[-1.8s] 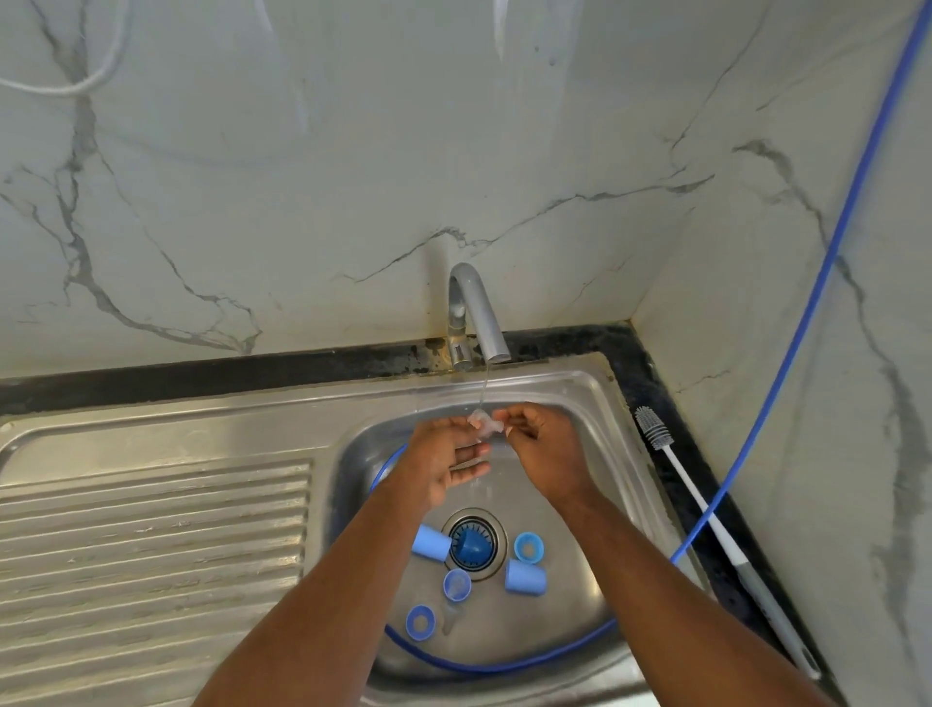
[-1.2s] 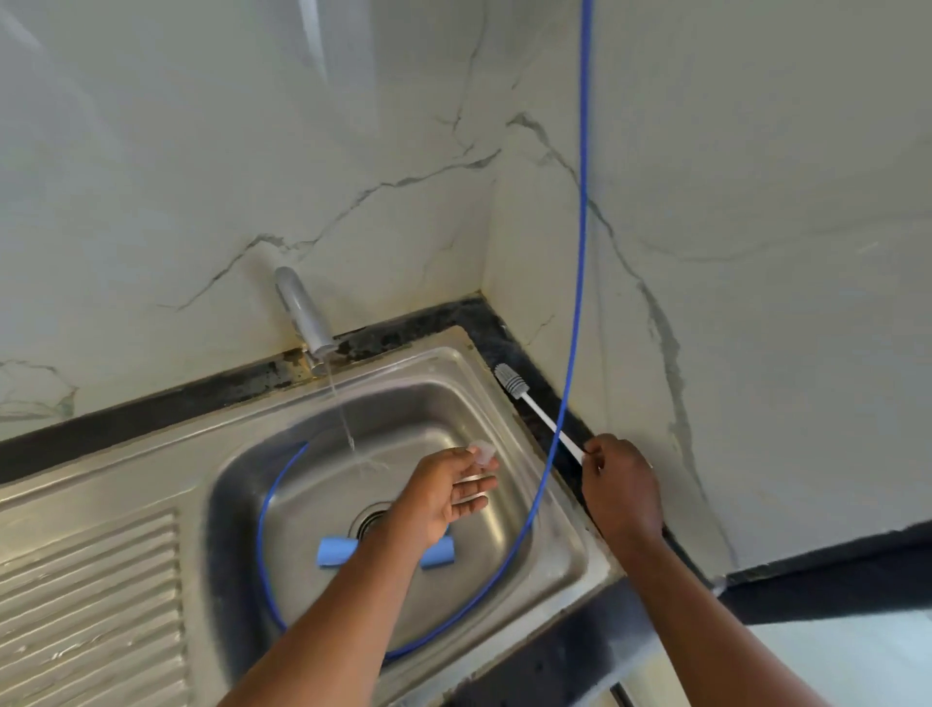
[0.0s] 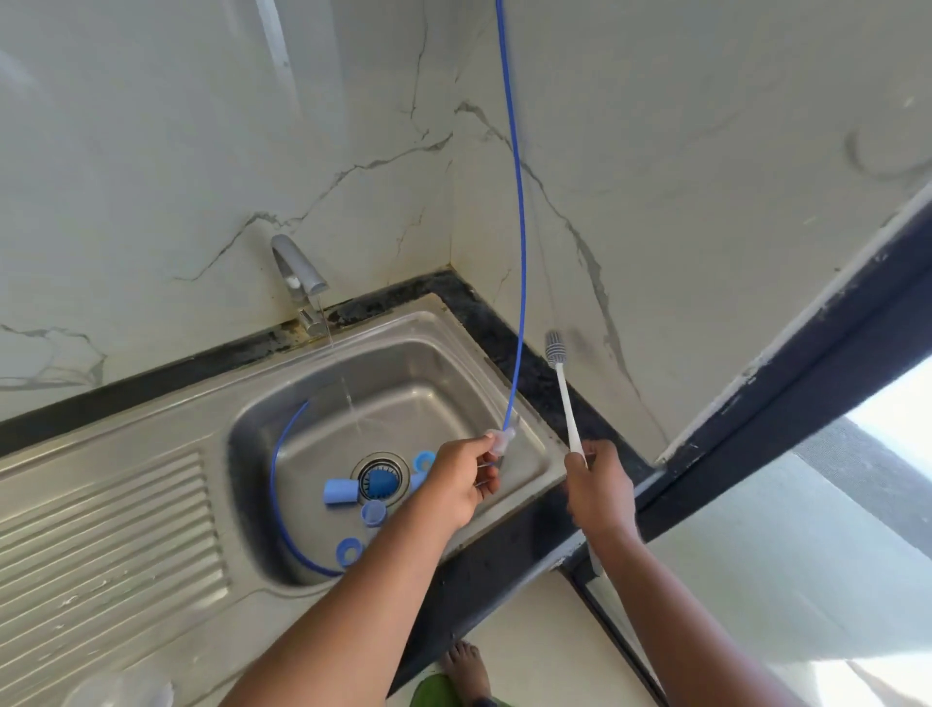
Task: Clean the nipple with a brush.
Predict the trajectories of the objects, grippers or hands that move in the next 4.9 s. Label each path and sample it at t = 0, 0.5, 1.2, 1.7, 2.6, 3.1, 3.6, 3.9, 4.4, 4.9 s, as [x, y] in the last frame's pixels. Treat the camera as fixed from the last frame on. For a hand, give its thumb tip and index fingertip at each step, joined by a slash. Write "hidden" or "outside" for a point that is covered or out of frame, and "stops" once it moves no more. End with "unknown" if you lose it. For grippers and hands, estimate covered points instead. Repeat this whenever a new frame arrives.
white and grey bottle brush: [577, 452] [421, 489] [366, 449] [372, 426] [374, 426] [382, 424] [380, 442] [372, 426] [384, 432] [378, 419]
clear silicone bottle nipple: [498, 440] [321, 416] [234, 411] [276, 401] [276, 407] [278, 410] [217, 407] [263, 391] [251, 382] [269, 382]
left hand: [494, 439]/[507, 443] [331, 423]/[330, 425] [246, 408]/[254, 407] [281, 401]/[292, 404] [274, 412]/[274, 415] [263, 406]/[288, 407] [213, 405]/[234, 397] [260, 395]/[277, 390] [256, 378]/[267, 379] [281, 382]/[282, 378]
right hand: [574, 455]/[575, 455] [432, 498]/[450, 518] [372, 460]/[374, 471] [378, 437]/[393, 449] [377, 432]/[401, 450] [388, 432]/[419, 444] [381, 451]/[396, 469] [374, 435]/[390, 455] [383, 441]/[405, 462] [379, 427]/[400, 454]

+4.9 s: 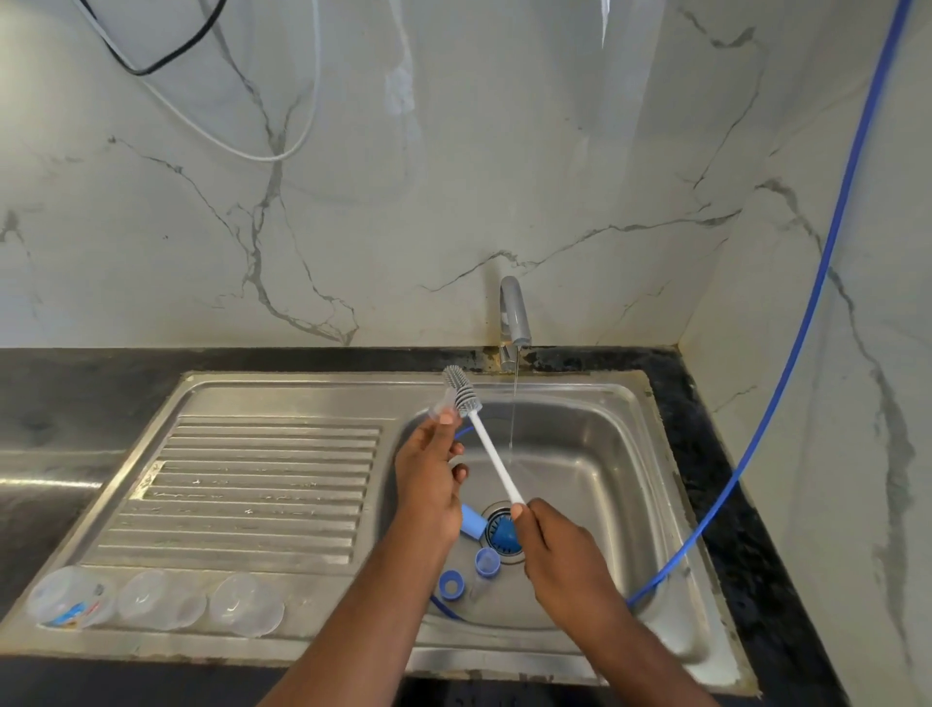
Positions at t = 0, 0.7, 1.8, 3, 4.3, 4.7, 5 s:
white and grey bottle brush: [518, 503] [499, 522] [476, 532] [505, 529] [518, 530] [512, 527] [520, 520]
clear silicone bottle nipple: [444, 413] [414, 400] [405, 420] [407, 407] [452, 432] [447, 417] [424, 416]
left hand: [452, 418]/[456, 412] [406, 402]/[412, 401] [406, 425]/[404, 421] [399, 400]/[415, 407] [450, 421]/[460, 435] [453, 423]/[456, 420] [424, 412]/[434, 418]
right hand: [518, 507]/[526, 547] [499, 526]/[502, 562] [471, 537]/[492, 564] [503, 533]/[524, 572] [516, 528]/[524, 566] [507, 525]/[501, 557] [519, 523]/[527, 562]

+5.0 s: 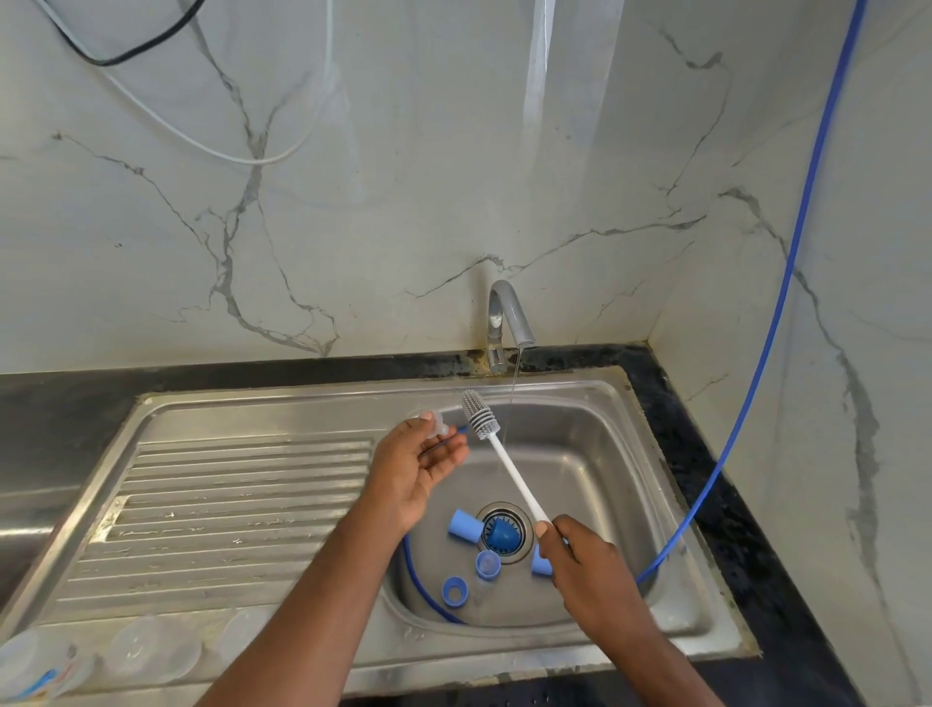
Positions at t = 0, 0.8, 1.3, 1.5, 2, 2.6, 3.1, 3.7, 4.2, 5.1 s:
white and grey bottle brush: [542, 519] [546, 516] [537, 522] [535, 517] [550, 517] [548, 520] [522, 547] [533, 527] [539, 519] [623, 551]
clear silicone bottle nipple: [435, 424] [433, 431] [441, 424] [446, 411] [439, 412] [422, 441] [425, 415] [439, 404] [443, 406] [497, 467]
left hand: [435, 420]/[445, 425] [448, 445]/[432, 423] [429, 425]/[438, 417] [436, 415]/[449, 411] [428, 418]/[443, 422] [416, 434]/[429, 445] [419, 398]/[439, 410] [431, 389]/[453, 399] [432, 394]/[453, 401] [501, 453]/[517, 461]
right hand: [541, 522]/[553, 559] [544, 519]/[559, 551] [535, 528]/[546, 559] [531, 522]/[533, 547] [547, 521]/[565, 550] [551, 537]/[554, 519] [521, 512]/[501, 551] [529, 507]/[523, 551] [538, 501]/[533, 545] [623, 545]/[628, 566]

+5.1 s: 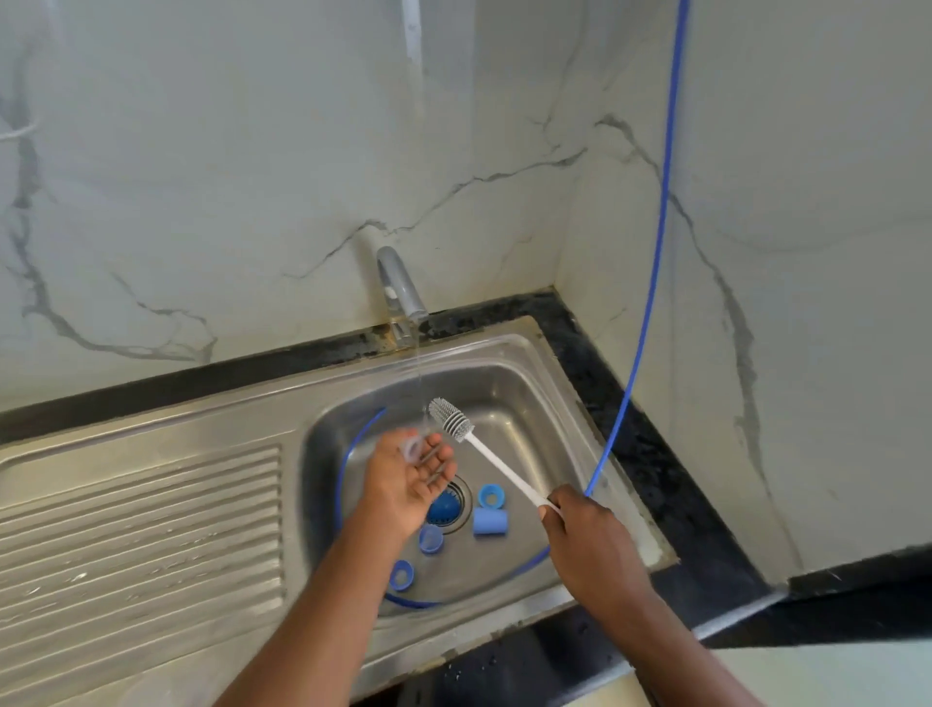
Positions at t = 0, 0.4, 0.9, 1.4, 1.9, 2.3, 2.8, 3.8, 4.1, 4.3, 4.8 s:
white and grey bottle brush: [546, 506] [704, 572] [667, 465] [648, 449] [645, 442] stops
clear silicone bottle nipple: [414, 449] [577, 488] [572, 480] [514, 455] [444, 400] [414, 386] [417, 390] [431, 383] stops
left hand: [415, 433]/[433, 438] [589, 476]/[600, 486] [579, 464]/[592, 476] [537, 453]/[535, 458] [451, 409]/[452, 397] [426, 396]/[422, 385] [417, 391]/[423, 390] [423, 375]/[427, 375] [432, 379]/[420, 370] [431, 386]/[418, 378] [421, 379]/[422, 376]
right hand: [545, 501]/[552, 520] [700, 568]/[705, 587] [673, 492]/[675, 477] [662, 453]/[659, 442] [454, 388]/[439, 380] [417, 375]/[414, 377] [421, 378]/[413, 371] [430, 386]/[438, 376] [430, 384]/[420, 376] [426, 386]/[414, 377] [421, 387]/[411, 371]

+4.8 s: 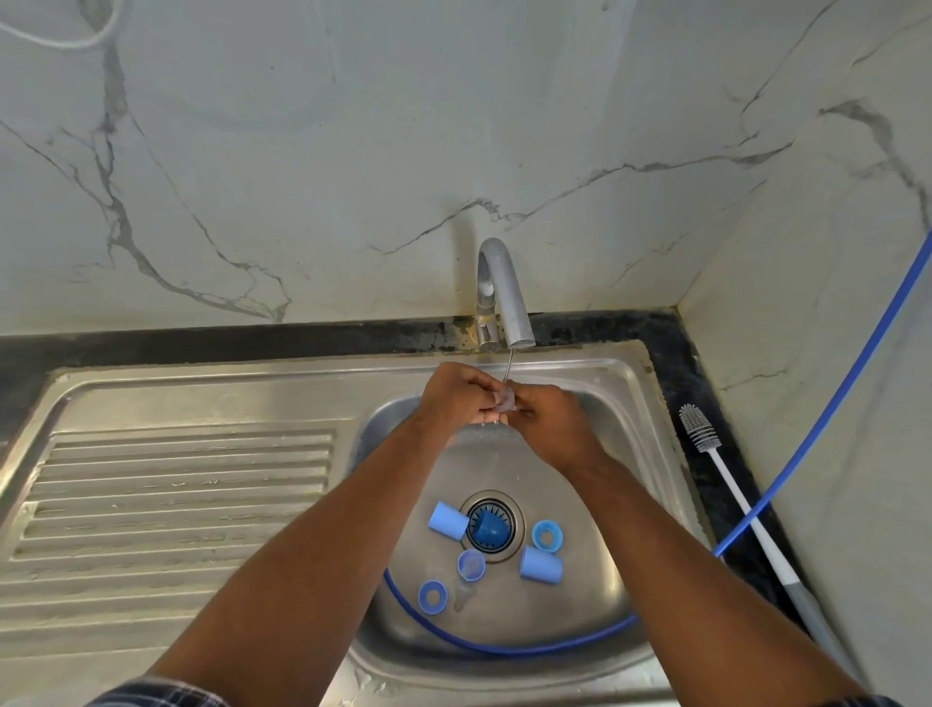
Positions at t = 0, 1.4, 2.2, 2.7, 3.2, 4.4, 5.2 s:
clear silicone bottle nipple: [504, 396] [451, 455] outside [28, 605] stops
clear silicone bottle nipple: [472, 564] [472, 564] [472, 564] [472, 564] [472, 564] [468, 559] [500, 398]
left hand: [500, 401]/[502, 396] [445, 475]/[443, 463] outside outside [323, 492]/[344, 486] [419, 531]/[420, 540] [498, 393]/[504, 396]
right hand: [499, 411]/[490, 388] [459, 456]/[459, 461] [6, 610]/[2, 602] [60, 567]/[45, 561] [426, 500]/[408, 505] [474, 546]/[474, 555] [500, 393]/[511, 400]

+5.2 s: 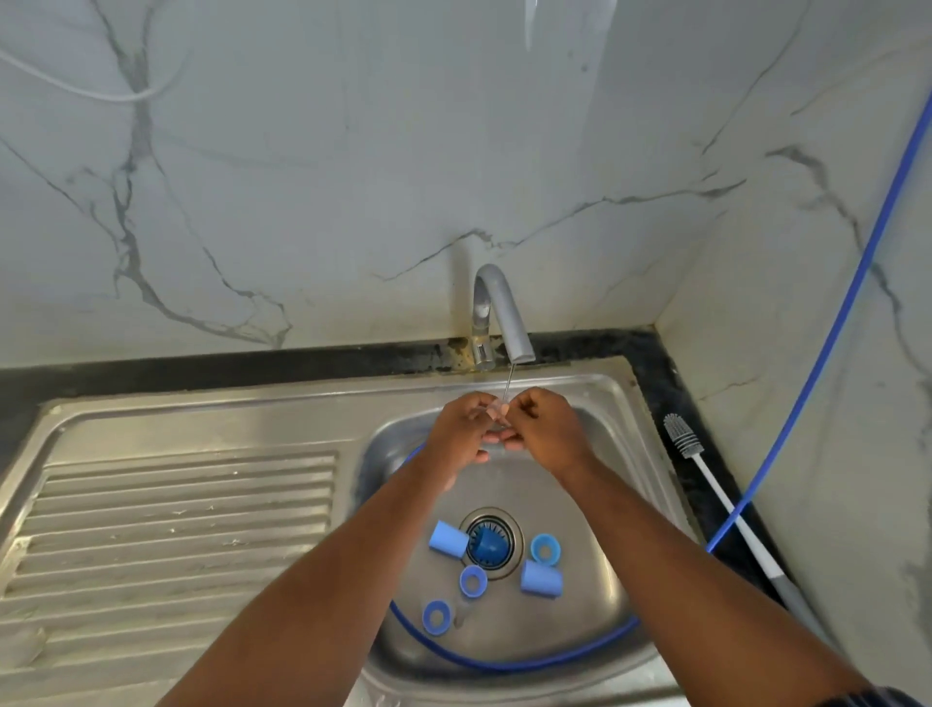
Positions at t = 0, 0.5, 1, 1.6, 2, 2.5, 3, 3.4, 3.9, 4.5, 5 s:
white and grey bottle brush: [757, 548] [757, 548] [757, 548] [757, 548] [757, 548] [757, 548] [767, 558] [788, 666] outside [570, 605] [560, 526]
clear silicone bottle nipple: [498, 413] [494, 417] [504, 396] [509, 414] [503, 424] [583, 490] [651, 544] [638, 548] [563, 556] [436, 468] [516, 513]
left hand: [497, 408]/[502, 411] [491, 419]/[496, 404] [479, 417]/[487, 410] [500, 411]/[509, 412] [509, 431]/[504, 420] [596, 490]/[595, 476] [674, 542]/[668, 530] [649, 548]/[647, 536] [577, 594]/[577, 560] [441, 488]/[446, 475] [525, 528]/[533, 526]
right hand: [500, 408]/[509, 414] [490, 429]/[482, 408] [496, 411]/[501, 390] [507, 420]/[501, 407] [521, 437]/[494, 412] [684, 500]/[679, 502] [767, 562]/[766, 559] [789, 666]/[798, 684] outside [566, 620]/[583, 633] [530, 526]/[537, 528]

